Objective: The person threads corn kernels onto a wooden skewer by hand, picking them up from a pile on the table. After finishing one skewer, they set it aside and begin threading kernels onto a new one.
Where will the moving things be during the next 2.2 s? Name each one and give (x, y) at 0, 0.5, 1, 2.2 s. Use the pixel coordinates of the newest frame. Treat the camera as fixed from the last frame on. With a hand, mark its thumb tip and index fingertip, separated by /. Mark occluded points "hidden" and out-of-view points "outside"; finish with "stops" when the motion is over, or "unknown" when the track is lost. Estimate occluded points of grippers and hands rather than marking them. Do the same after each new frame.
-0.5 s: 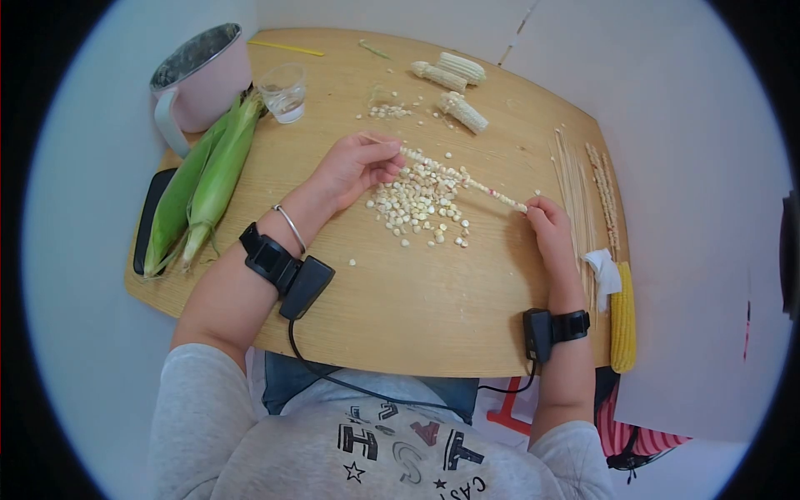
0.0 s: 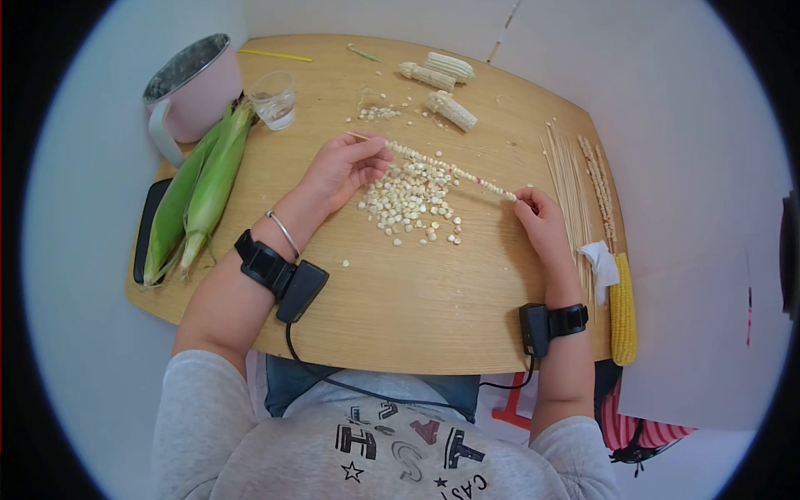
wooden skewer threaded with corn kernels: (445, 167) (439, 164) (421, 150) (471, 127)
left hand: (377, 140)/(381, 139) (387, 152)/(391, 147) (413, 163)/(416, 160) (353, 112)/(349, 102)
right hand: (518, 205)/(516, 203) (518, 203)/(517, 200) (506, 201)/(504, 199) (529, 190)/(525, 187)

